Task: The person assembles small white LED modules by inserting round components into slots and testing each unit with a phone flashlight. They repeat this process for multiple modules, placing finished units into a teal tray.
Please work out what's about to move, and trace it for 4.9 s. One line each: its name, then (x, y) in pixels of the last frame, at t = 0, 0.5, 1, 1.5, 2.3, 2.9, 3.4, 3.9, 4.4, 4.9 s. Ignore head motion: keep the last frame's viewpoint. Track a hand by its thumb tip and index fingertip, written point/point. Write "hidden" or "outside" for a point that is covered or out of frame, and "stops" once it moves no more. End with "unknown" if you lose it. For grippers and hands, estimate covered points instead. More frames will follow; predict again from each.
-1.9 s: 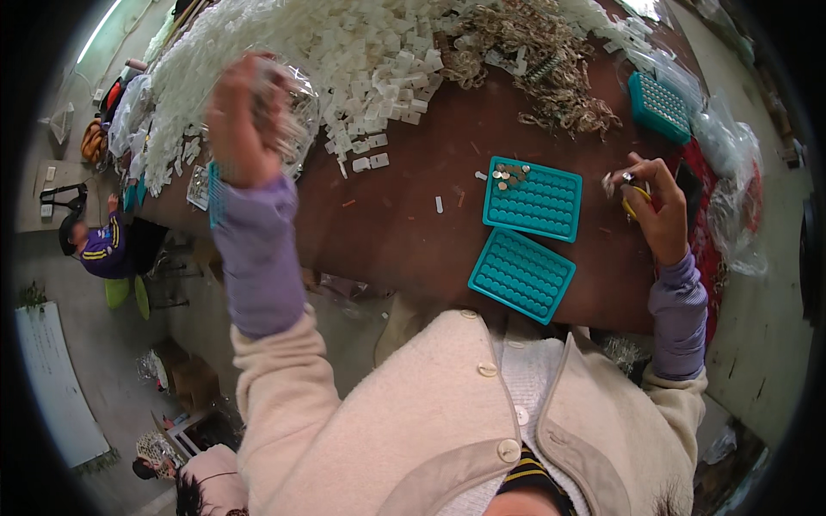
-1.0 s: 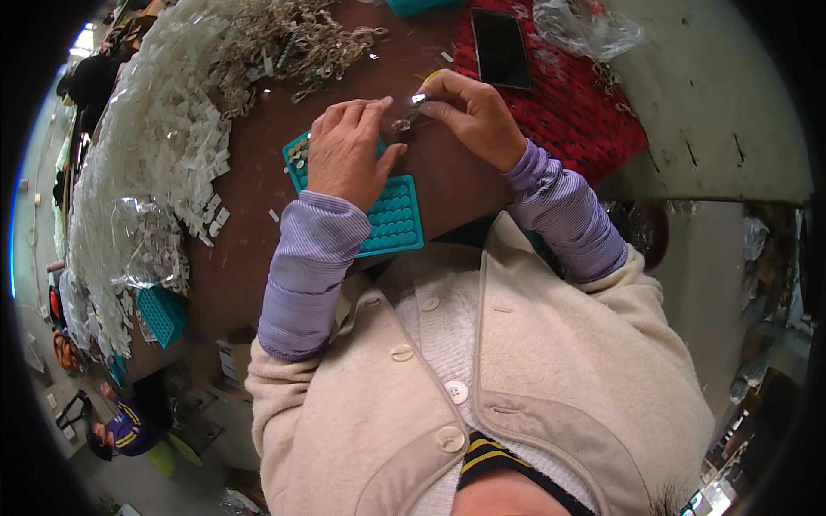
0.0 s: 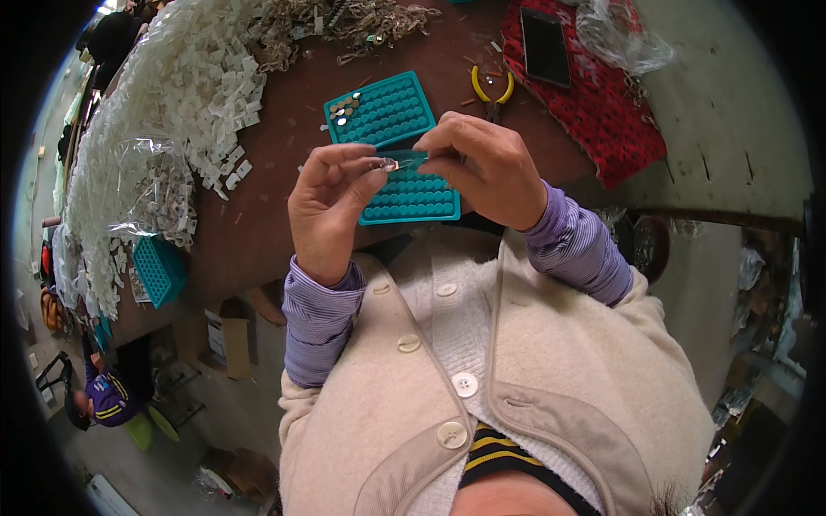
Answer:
coiled LED wire string: (403, 163) (415, 163) (406, 164) (435, 147) (424, 163) (379, 163) (430, 239) (389, 204) (354, 175) (360, 168)
white hinged plastic case: hidden hidden hidden hidden (304, 102) (354, 150) (372, 182) (373, 165) (309, 149) (313, 143)
bunch of white plastic cases: hidden hidden (201, 71) (252, 120) (250, 162) stops
left hand: (381, 175)/(369, 148) (246, 174)/(233, 167) (220, 46)/(176, 63) (273, 101)/(233, 93) (308, 103)/(302, 96) (358, 169)/(343, 157) (384, 203)/(363, 184) (374, 172)/(379, 161) (303, 163)/(314, 154) (304, 162)/(313, 148)
right hand: (424, 171)/(432, 156) (433, 163)/(431, 162) (425, 165)/(420, 163) (453, 155)/(451, 152) (439, 167)/(441, 164) (390, 166)/(396, 168) (402, 205)/(399, 198) (418, 180)/(426, 175) (356, 130)/(355, 120) (355, 118)/(350, 113)

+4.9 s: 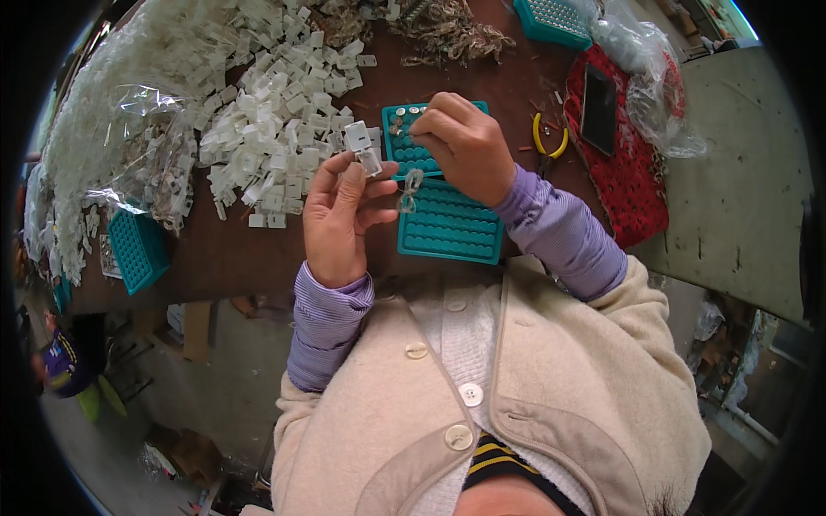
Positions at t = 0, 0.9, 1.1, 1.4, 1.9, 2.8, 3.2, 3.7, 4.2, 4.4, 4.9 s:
coiled LED wire string: (410, 191) (400, 200) (399, 193) (416, 209) (449, 241) (530, 214) (533, 202) (512, 208) (537, 226) (526, 217) (519, 213)
white hinged plastic case: (363, 148) (360, 156) (360, 155) (421, 166) (452, 187) (513, 184) (521, 167) (504, 174) (531, 195) (521, 186) (515, 185)
left hand: (350, 169)/(359, 153) (351, 177)/(369, 168) (359, 177)/(366, 164) (427, 197)/(420, 173) (455, 212)/(448, 188) (500, 186)/(499, 178) (514, 160)/(518, 153) (497, 166)/(503, 162) (525, 190)/(530, 186) (516, 181)/(521, 177) (509, 180)/(514, 177)
right hand: (416, 135)/(415, 129) (417, 134)/(412, 127) (404, 136)/(399, 132) (438, 185)/(445, 174) (464, 200)/(475, 189) (524, 215)/(544, 202) (579, 174)/(587, 162) (623, 134)/(607, 110) (622, 127)/(617, 115) (607, 106)/(604, 98) (618, 86)/(604, 63)

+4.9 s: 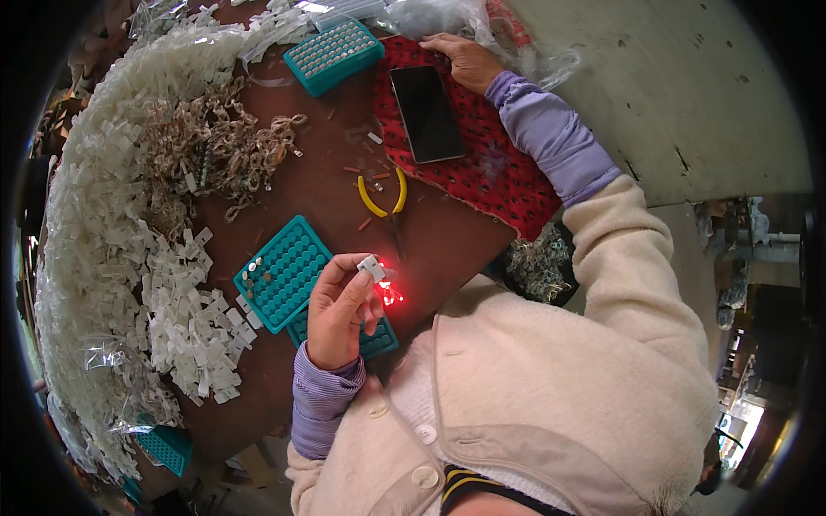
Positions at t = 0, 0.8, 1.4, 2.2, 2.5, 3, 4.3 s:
coiled LED wire string: (390, 293) (387, 290) (390, 295) (390, 295) (390, 295) (391, 294) (373, 369)
white hinged plastic case: (372, 268) (370, 269) (373, 269) (374, 271) (375, 271) (374, 272) (339, 348)
crumpled clear plastic bag: (527, 52) (526, 49) (513, 37) (516, 49) stops
left hand: (360, 272)/(369, 259) (360, 273)/(369, 260) (363, 274)/(372, 259) (366, 275)/(374, 262) (367, 275)/(376, 261) (364, 275)/(375, 260) (321, 351)/(332, 337)
right hand: (450, 57)/(421, 45) (471, 81)/(441, 74) (512, 67)/(489, 41) (520, 91)/(487, 82) (513, 97)/(484, 85) (451, 65)/(433, 60) (342, 343)/(338, 341)

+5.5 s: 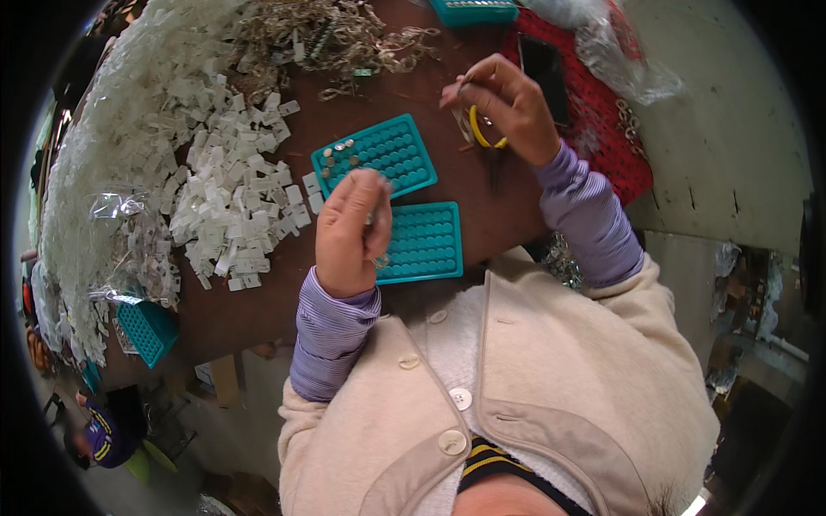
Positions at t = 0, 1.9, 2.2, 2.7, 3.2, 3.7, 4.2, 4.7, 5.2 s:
coiled LED wire string: (381, 259) hidden hidden hidden (380, 309) (334, 291) (336, 277) (333, 276) (329, 275)
white hinged plastic case: (383, 184) (307, 281) (320, 287) (334, 281) (350, 269) (298, 250) (317, 242) (339, 234) (348, 238)
coiled LED wire string: (461, 116) (356, 256) (410, 305) (431, 312) (397, 272) (365, 233) (359, 229) (392, 224) (340, 249)
white hinged plastic case: hidden (335, 230) (338, 248) (367, 256) (371, 233) (310, 204) (312, 194) (359, 182) (301, 198)
left hand: (364, 174)/(385, 162) (337, 264)/(322, 240) (361, 265)/(333, 253) (380, 280)/(357, 269) (376, 244)/(375, 240) (312, 226)/(319, 210) (306, 212)/(317, 197) (366, 217)/(355, 189) (307, 218)/(314, 205)
right hand: (459, 94)/(461, 84) (371, 255)/(370, 248) (377, 265)/(383, 263) (399, 278)/(404, 278) (414, 250)/(424, 247) (364, 160)/(362, 152) (362, 138)/(356, 133) (381, 207)/(381, 200) (340, 155)/(329, 145)

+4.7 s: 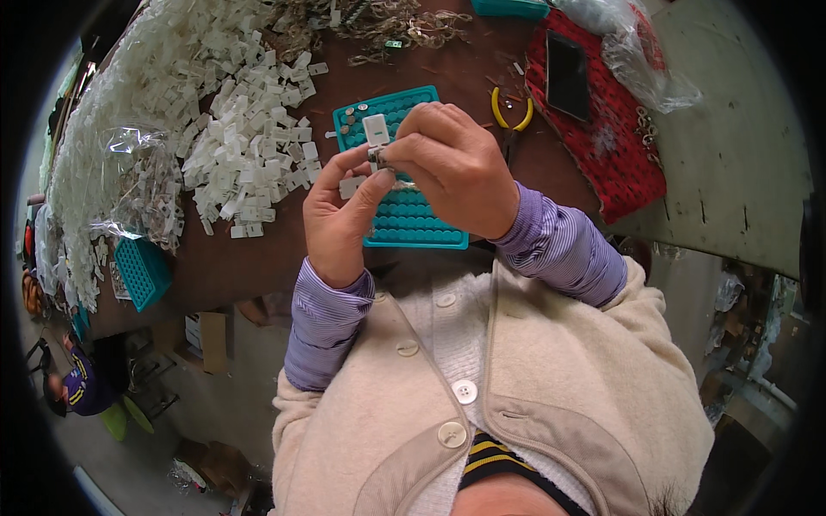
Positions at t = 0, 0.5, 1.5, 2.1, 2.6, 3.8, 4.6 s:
white hinged plastic case: (350, 187) (358, 191) (376, 200) (411, 204) hidden (434, 197) hidden
coiled LED wire string: (404, 184) (348, 204) (426, 220) (457, 224) (494, 230) (487, 224) (382, 209)
white hinged plastic case: (377, 139) (318, 150) (414, 162) (458, 181) (521, 168) (483, 185) (368, 164)
left hand: (379, 173)/(372, 147) (320, 169)/(329, 160) (421, 195)/(413, 170) (447, 193)/(452, 173) (505, 159)/(512, 168) (464, 184)/(476, 173) (351, 135)/(387, 153)
right hand: (396, 163)/(396, 153) (362, 114)/(353, 102) (431, 182)/(437, 166) (473, 176)/(483, 164) (535, 186)/(550, 177) (499, 188)/(512, 188) (464, 46)/(467, 31)

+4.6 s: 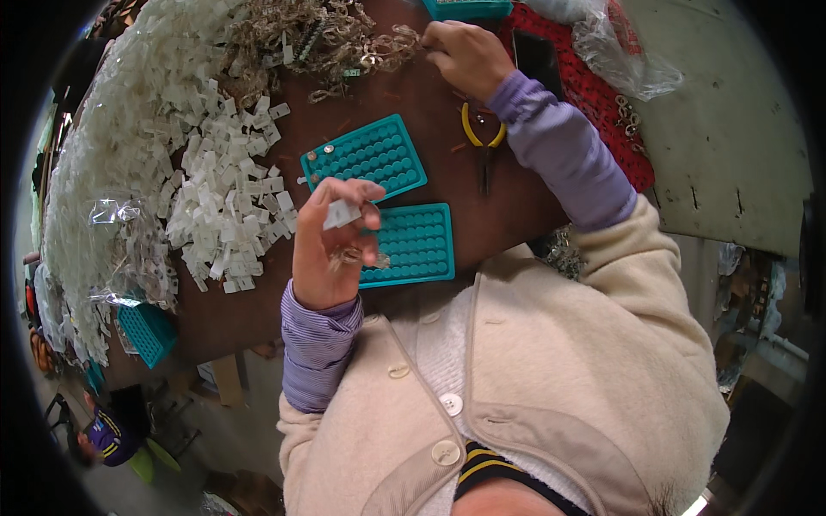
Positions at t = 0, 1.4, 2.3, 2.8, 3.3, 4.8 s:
coiled LED wire string: (410, 41) (401, 266) (343, 266) (339, 269) (422, 304) (321, 236)
white hinged plastic case: hidden hidden (318, 254) (313, 259) (372, 257) (281, 204)
left hand: (319, 188)/(358, 199) (391, 265)/(390, 271) (310, 271)/(300, 249) (331, 276)/(305, 267) (383, 283)/(358, 265) (279, 225)/(288, 206)
right hand: (427, 59)/(428, 42) (421, 268)/(418, 264) (358, 266)/(355, 256) (354, 277)/(361, 277) (403, 280)/(409, 283) (336, 147)/(333, 144)

